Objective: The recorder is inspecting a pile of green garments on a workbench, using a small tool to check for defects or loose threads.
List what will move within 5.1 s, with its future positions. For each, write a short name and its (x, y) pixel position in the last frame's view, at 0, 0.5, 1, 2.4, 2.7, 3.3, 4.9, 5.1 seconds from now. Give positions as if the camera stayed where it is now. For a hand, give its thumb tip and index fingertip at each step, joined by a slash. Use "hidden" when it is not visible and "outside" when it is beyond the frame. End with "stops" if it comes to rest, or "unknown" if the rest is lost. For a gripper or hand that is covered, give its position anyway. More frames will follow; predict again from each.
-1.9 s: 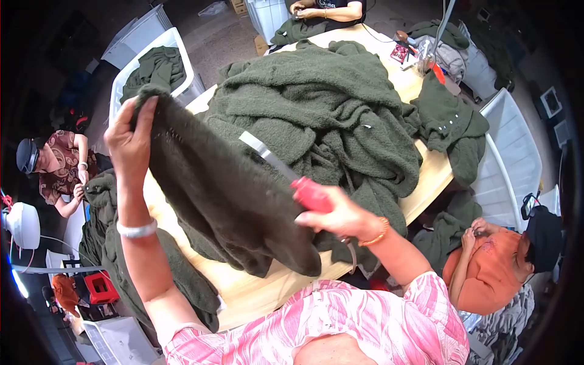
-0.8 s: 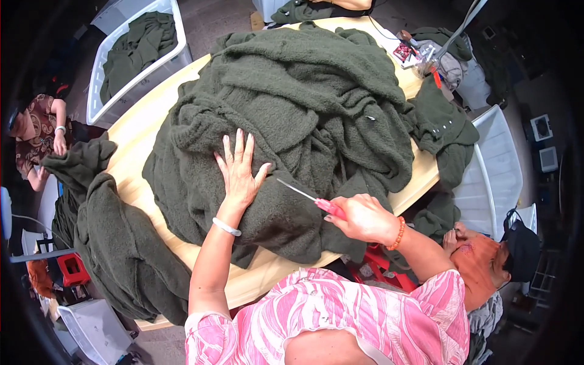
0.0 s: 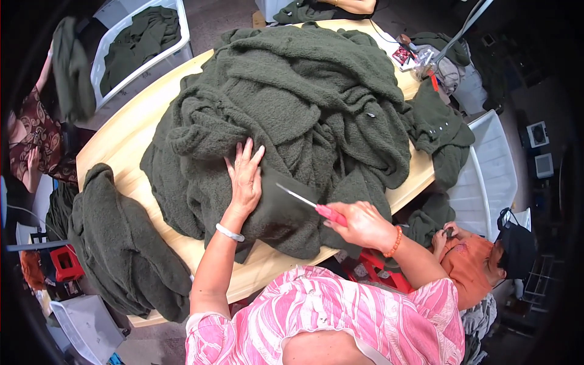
red-handled air blow gun: (322, 210) (326, 216) (292, 215) hidden hidden (419, 154) (401, 142) (384, 165)
dark green knit cardigan: (251, 182) (258, 182) (246, 182) (305, 182) (456, 108) (437, 123) stops
dark green knit cardigan: hidden hidden hidden hidden (309, 97) (309, 97) (274, 127) (285, 122)
left hand: (272, 174)/(260, 148) (229, 156)/(208, 137) (223, 162)/(221, 148) (317, 301)/(336, 309) (440, 192)/(456, 181) (257, 178)/(238, 167) (303, 154)/(299, 132) (326, 151)/(325, 124)
right hand: (329, 224)/(331, 214) (330, 228)/(329, 210) (303, 227)/(303, 214) (335, 212)/(333, 180) (479, 136)/(487, 126) (414, 165)/(415, 157) (395, 154)/(399, 136) (381, 182)/(385, 160)

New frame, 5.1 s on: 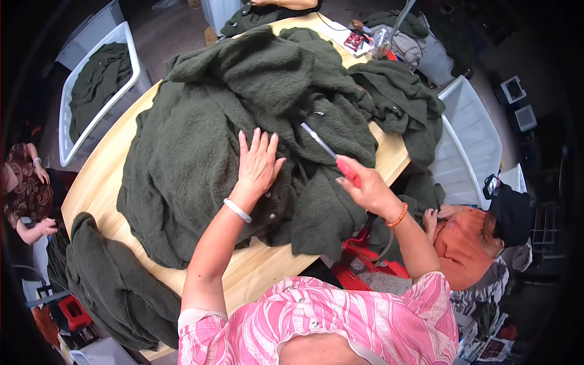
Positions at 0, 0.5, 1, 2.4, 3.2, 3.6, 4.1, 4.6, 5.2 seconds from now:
red-handled air blow gun: (341, 163) (322, 209) (321, 229) (304, 216) (301, 207) (312, 234) (282, 220) (237, 216) (280, 230)
dark green knit cardigan: (224, 146) (223, 148) (203, 156) (219, 156) (210, 166) (186, 187) (204, 182) (168, 211) (146, 240)
left hand: (281, 160)/(274, 134) (275, 185)/(272, 162) (265, 208)/(266, 195) (257, 181)/(257, 165) (260, 228)/(265, 214) (245, 242)/(246, 232) (143, 253)/(141, 250) (87, 244)/(82, 245) (158, 252)/(168, 231)
right hand: (341, 181)/(342, 158) (333, 224)/(327, 206) (329, 240)/(323, 220) (314, 229)/(313, 211) (309, 223)/(309, 204) (316, 250)/(311, 231) (285, 235)/(279, 215) (250, 223)/(241, 211) (285, 258)/(270, 240)

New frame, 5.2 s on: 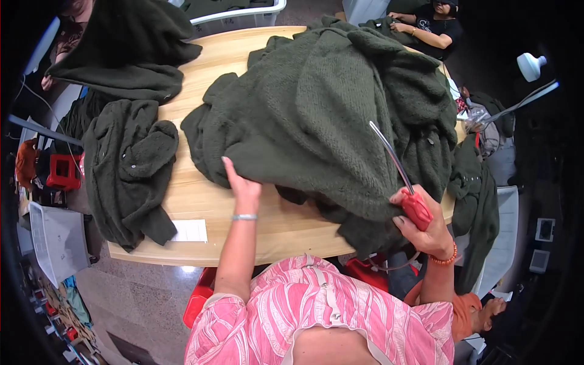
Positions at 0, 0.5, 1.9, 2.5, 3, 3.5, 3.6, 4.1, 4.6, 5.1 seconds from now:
red-handled air blow gun: (411, 196) (389, 214) (346, 221) (348, 233) (365, 227) (397, 224) (393, 221) (375, 185) (369, 207) (386, 163)
dark green knit cardigan: (306, 128) (320, 77) (416, 104) (401, 99) (392, 106) (390, 107) (391, 109) (381, 108) (379, 110) (385, 112)
left hand: (224, 158)/(244, 147) (334, 21)/outside (397, 81)/(392, 63) (392, 93)/(387, 97) (351, 135)/(335, 109) (354, 139)/(344, 126) (353, 141)/(347, 132) (334, 145)/(328, 138) (330, 144)/(323, 135) (347, 110)/(346, 108)
right hand: (398, 221)/(397, 200) (384, 231)/(384, 215) (355, 226)/(349, 217) (355, 240)/(350, 227) (365, 241)/(367, 219) (392, 235)/(400, 216) (389, 233)/(397, 212) (378, 201)/(382, 187) (374, 223)/(373, 206) (386, 179)/(390, 163)

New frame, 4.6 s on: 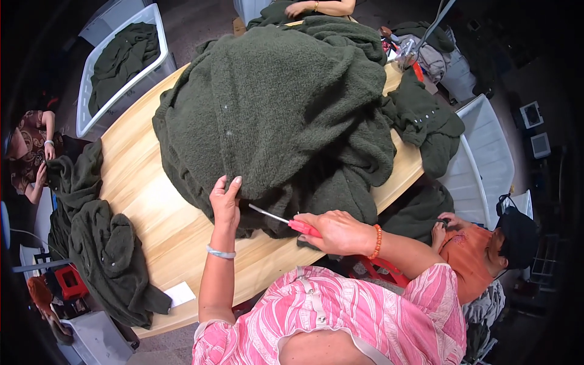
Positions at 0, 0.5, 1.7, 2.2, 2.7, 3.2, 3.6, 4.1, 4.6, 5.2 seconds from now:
red-handled air blow gun: (295, 224) (288, 175) (278, 146) (271, 134) (306, 186) (330, 205) (348, 222) hidden hidden (441, 137)
dark green knit cardigan: (274, 114) (277, 115) (276, 108) (276, 107) (269, 117) (275, 119) (281, 122) (229, 202) (339, 106) (445, 112)
left hand: (239, 177)/(233, 169) (237, 137)/(235, 135) (224, 111)/(224, 107) (227, 119)/(226, 116) (263, 166)/(249, 151) (296, 198)/(274, 166) (215, 165)/(213, 151) (127, 256)/(117, 229) (174, 203)/(160, 140) (409, 86)/(407, 82)
right hand: (304, 239)/(301, 220) (294, 193)/(295, 171) (283, 164)/(282, 145) (277, 153)/(276, 138) (312, 200)/(308, 180) (331, 222)/(331, 203) (344, 238)/(347, 219) (254, 232)/(251, 218) (433, 116)/(433, 108) (430, 122)/(430, 122)

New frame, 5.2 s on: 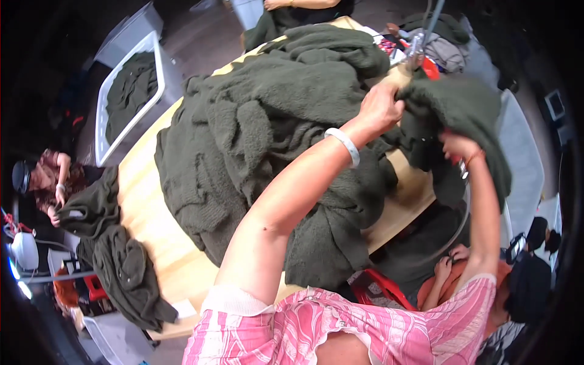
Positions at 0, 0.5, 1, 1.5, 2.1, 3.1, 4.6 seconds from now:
red-handled air blow gun: (454, 157) (414, 179) (287, 242) (211, 284) (273, 252) (322, 141) (253, 292)
dark green knit cardigan: (461, 123) (440, 134) stops
dark green knit cardigan: (233, 155) (234, 180) (213, 202) (219, 179) (219, 179) (217, 203) (193, 240)
left hand: (398, 105)/(397, 98) (216, 201)/(197, 183) (133, 267)/(128, 268) (189, 266)/(203, 271) (228, 223)/(222, 211) (167, 285)/(162, 284) (227, 285)/(224, 277)
right hand: (441, 140)/(442, 138) (405, 191)/(407, 181) (281, 258)/(279, 243) (217, 296)/(224, 287) (277, 270)/(280, 255) (324, 167)/(328, 160) (269, 294)/(268, 289)

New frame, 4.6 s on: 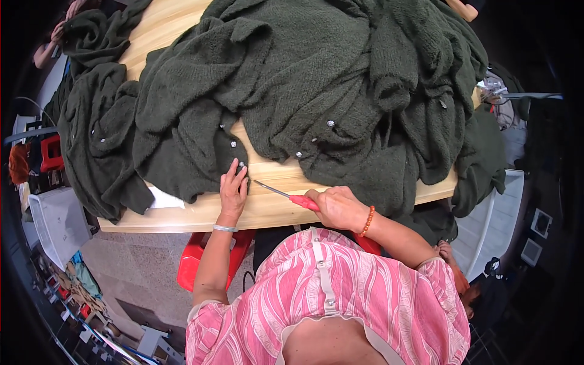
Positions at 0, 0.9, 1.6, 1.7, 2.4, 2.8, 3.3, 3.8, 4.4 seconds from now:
red-handled air blow gun: (297, 199) (289, 172) (287, 163) (285, 157) (291, 189) (300, 188) (266, 140) (271, 93) (207, 101)
dark green knit cardigan: (214, 109) (212, 105) (211, 107) (211, 106) (209, 106) (206, 117) (197, 115) (196, 103) (221, 99)
left hand: (242, 179)/(244, 169) (244, 142)/(238, 123) (248, 145)/(244, 124) (249, 144)/(244, 123) (248, 141)/(243, 123) (251, 175)/(242, 156) (183, 172)/(163, 170) (215, 156)/(212, 144) (244, 181)/(227, 170)
right hand: (319, 209)/(318, 202) (307, 184)/(308, 176) (299, 178)/(306, 171) (299, 173)/(305, 167) (307, 199)/(313, 192) (315, 198)/(316, 189) (278, 157)/(276, 144) (275, 115)/(271, 100) (217, 121)/(215, 97)

